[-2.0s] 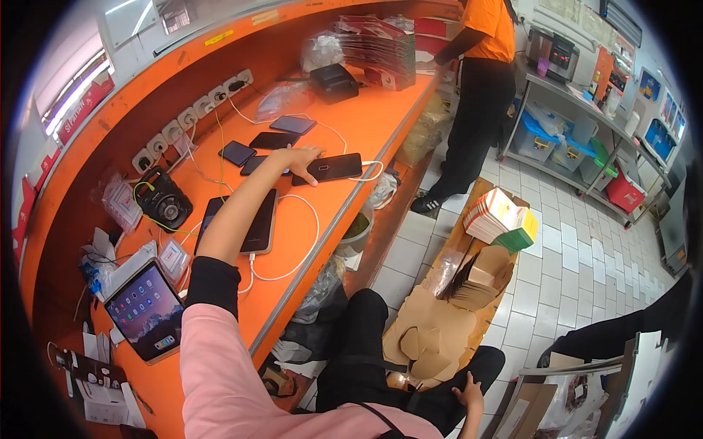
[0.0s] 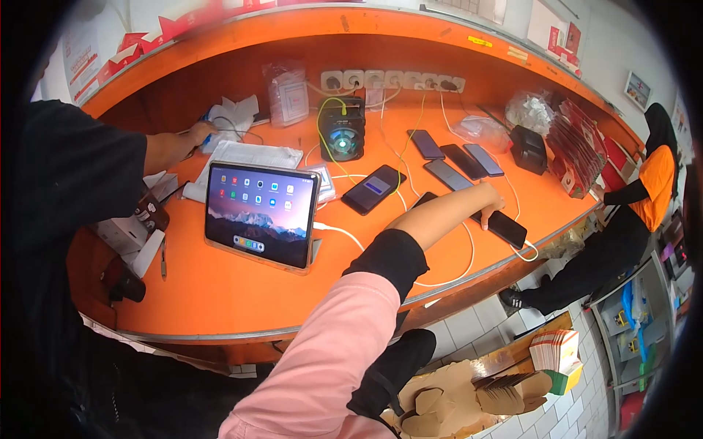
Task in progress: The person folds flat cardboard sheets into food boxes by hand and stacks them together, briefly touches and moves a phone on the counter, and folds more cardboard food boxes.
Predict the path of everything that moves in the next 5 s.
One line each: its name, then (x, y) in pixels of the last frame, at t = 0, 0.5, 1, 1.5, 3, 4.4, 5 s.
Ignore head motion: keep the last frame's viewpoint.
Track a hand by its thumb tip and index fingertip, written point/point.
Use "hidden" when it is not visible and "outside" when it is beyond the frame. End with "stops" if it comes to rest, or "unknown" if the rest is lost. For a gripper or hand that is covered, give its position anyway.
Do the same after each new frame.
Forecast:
brown cardboard food box: (424, 412) (424, 412) (424, 412) (424, 412) (455, 430) (503, 427) (539, 385)

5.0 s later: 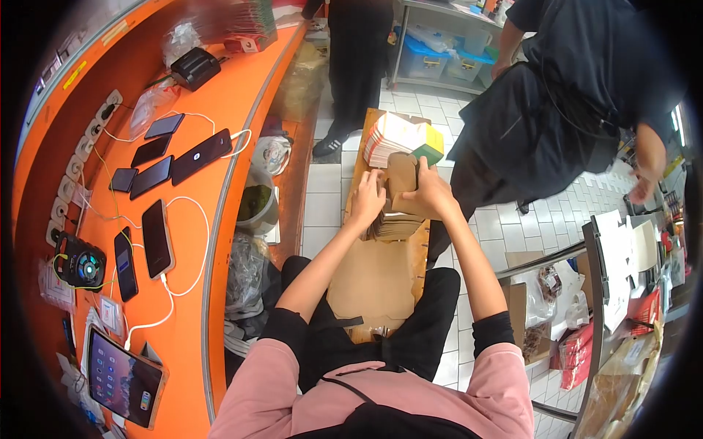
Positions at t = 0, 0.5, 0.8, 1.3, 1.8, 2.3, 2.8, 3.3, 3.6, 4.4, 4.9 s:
brown cardboard food box: (371, 281) (371, 281) (371, 281) (371, 281) (371, 281) (371, 281) (371, 280) (406, 302) (426, 305) (402, 331) (430, 320)
left hand: (381, 189)/(379, 176) (380, 191)/(380, 175) (381, 193)/(383, 178) (377, 189)/(377, 177) (380, 188)/(376, 178) (338, 251)/(320, 236) (345, 298)/(333, 277) (398, 283)/(379, 235) (415, 302)/(415, 282) (395, 308)/(389, 299) (354, 259)/(388, 278)
right hand: (402, 198)/(424, 158) (388, 201)/(417, 164) (402, 168)/(405, 160) (385, 212)/(389, 200) (390, 198)/(394, 197) (441, 211)/(435, 208) (398, 295)/(410, 284) (447, 311)/(447, 307) (465, 275)/(465, 258) (407, 311)/(409, 294) (442, 307)/(444, 302)

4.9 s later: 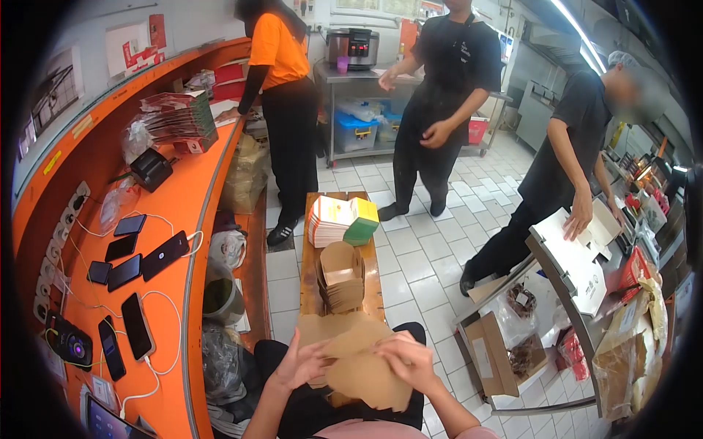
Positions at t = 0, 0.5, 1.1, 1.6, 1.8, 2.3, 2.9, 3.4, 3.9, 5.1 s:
brown cardboard food box: (365, 364) (348, 356) (317, 328) (312, 332) (310, 334) (314, 345) (333, 374) (337, 350) (336, 387) (332, 388)
left hand: (300, 329)/(334, 340) (340, 350)/(351, 343) (334, 357)/(332, 352) (329, 360)/(330, 352) (328, 359)/(325, 347) (330, 365)/(328, 352) (329, 371)/(336, 360) (332, 375)/(333, 362) (336, 386)/(333, 380) (326, 372)/(326, 364)
right hand: (380, 354)/(380, 349) (362, 373)/(366, 362) (350, 356)/(361, 350) (355, 357)/(364, 355) (351, 357)/(359, 352) (353, 365)/(362, 360) (355, 384)/(350, 355) (344, 371)/(330, 346) (343, 382)/(338, 369) (344, 376)/(348, 371)

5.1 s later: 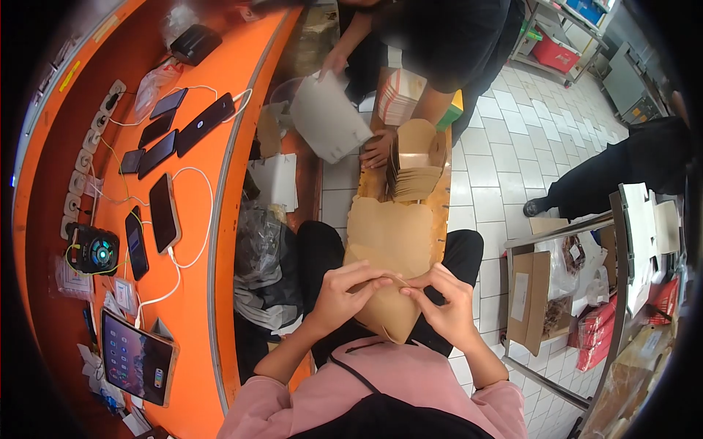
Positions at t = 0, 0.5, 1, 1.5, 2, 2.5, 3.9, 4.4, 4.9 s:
brown cardboard food box: (389, 306) (384, 292) (390, 276) (330, 242) (336, 247) (335, 252) (363, 318) (333, 342) (360, 354)
stack of nested brown cardboard boxes: (417, 160) (417, 160) (417, 160) (412, 166) (391, 223) (388, 227) hidden (393, 225) (393, 225)
left hand: (385, 281)/(388, 272) (379, 291)/(385, 269) (378, 270)/(381, 253) (317, 225)/(321, 215) (338, 231)/(339, 225) (330, 242)/(333, 232) (351, 312)/(357, 279) (311, 331)/(322, 301) (350, 332)/(351, 303)
right hand: (407, 292)/(413, 286) (431, 272)/(429, 258) (442, 197)/(441, 187) (425, 147)/(429, 130) (413, 204)/(414, 203) (406, 191)/(420, 182) (419, 318)/(424, 275) (359, 322)/(350, 291) (412, 346)/(398, 335)

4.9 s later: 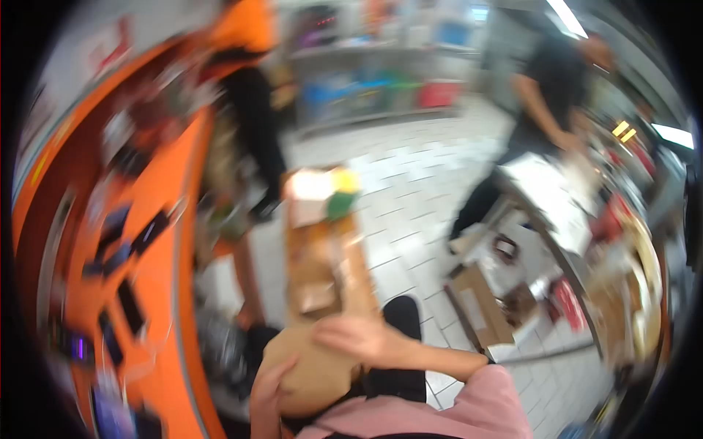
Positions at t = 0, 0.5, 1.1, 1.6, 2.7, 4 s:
brown cardboard food box: (308, 368) (347, 358) (343, 344) (360, 338) (362, 377) (365, 334)
right hand: (340, 345)/(319, 333) (367, 336)/(351, 331) (359, 330)/(346, 328) (396, 348)/(379, 333) (378, 366)/(360, 342) (372, 353)/(369, 318)

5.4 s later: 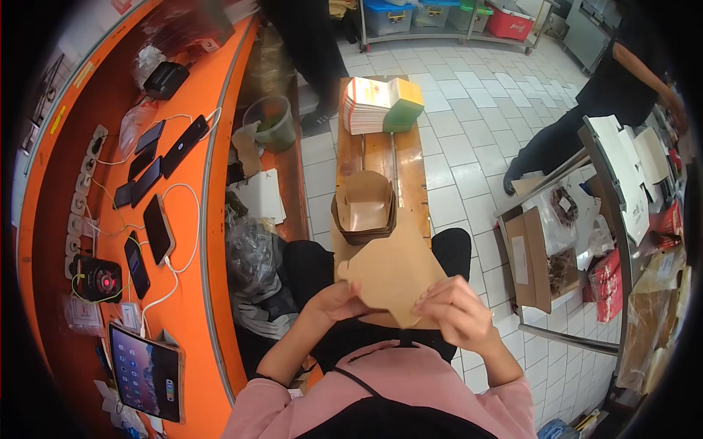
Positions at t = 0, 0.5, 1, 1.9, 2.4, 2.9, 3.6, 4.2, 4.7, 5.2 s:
brown cardboard food box: (393, 277) (397, 264) (394, 272) (380, 258) (379, 267) (385, 297) (400, 286) (394, 299) (392, 318) (393, 325)
left hand: (360, 280)/(393, 262) (389, 272)/(396, 259) (350, 276)/(379, 270) (378, 274)/(378, 260) (387, 286)/(374, 257) (385, 296)/(390, 274) (393, 315)/(393, 287) (391, 301)/(393, 286) (390, 299)/(381, 294) (392, 319)/(382, 305)
right hand: (435, 302)/(429, 299) (414, 312)/(420, 299) (423, 327)/(430, 311) (418, 285)/(434, 288) (416, 297)/(434, 296) (408, 320)/(429, 284) (420, 325)/(417, 252) (404, 297)/(399, 264) (403, 300)/(398, 285) (401, 307)/(399, 294)

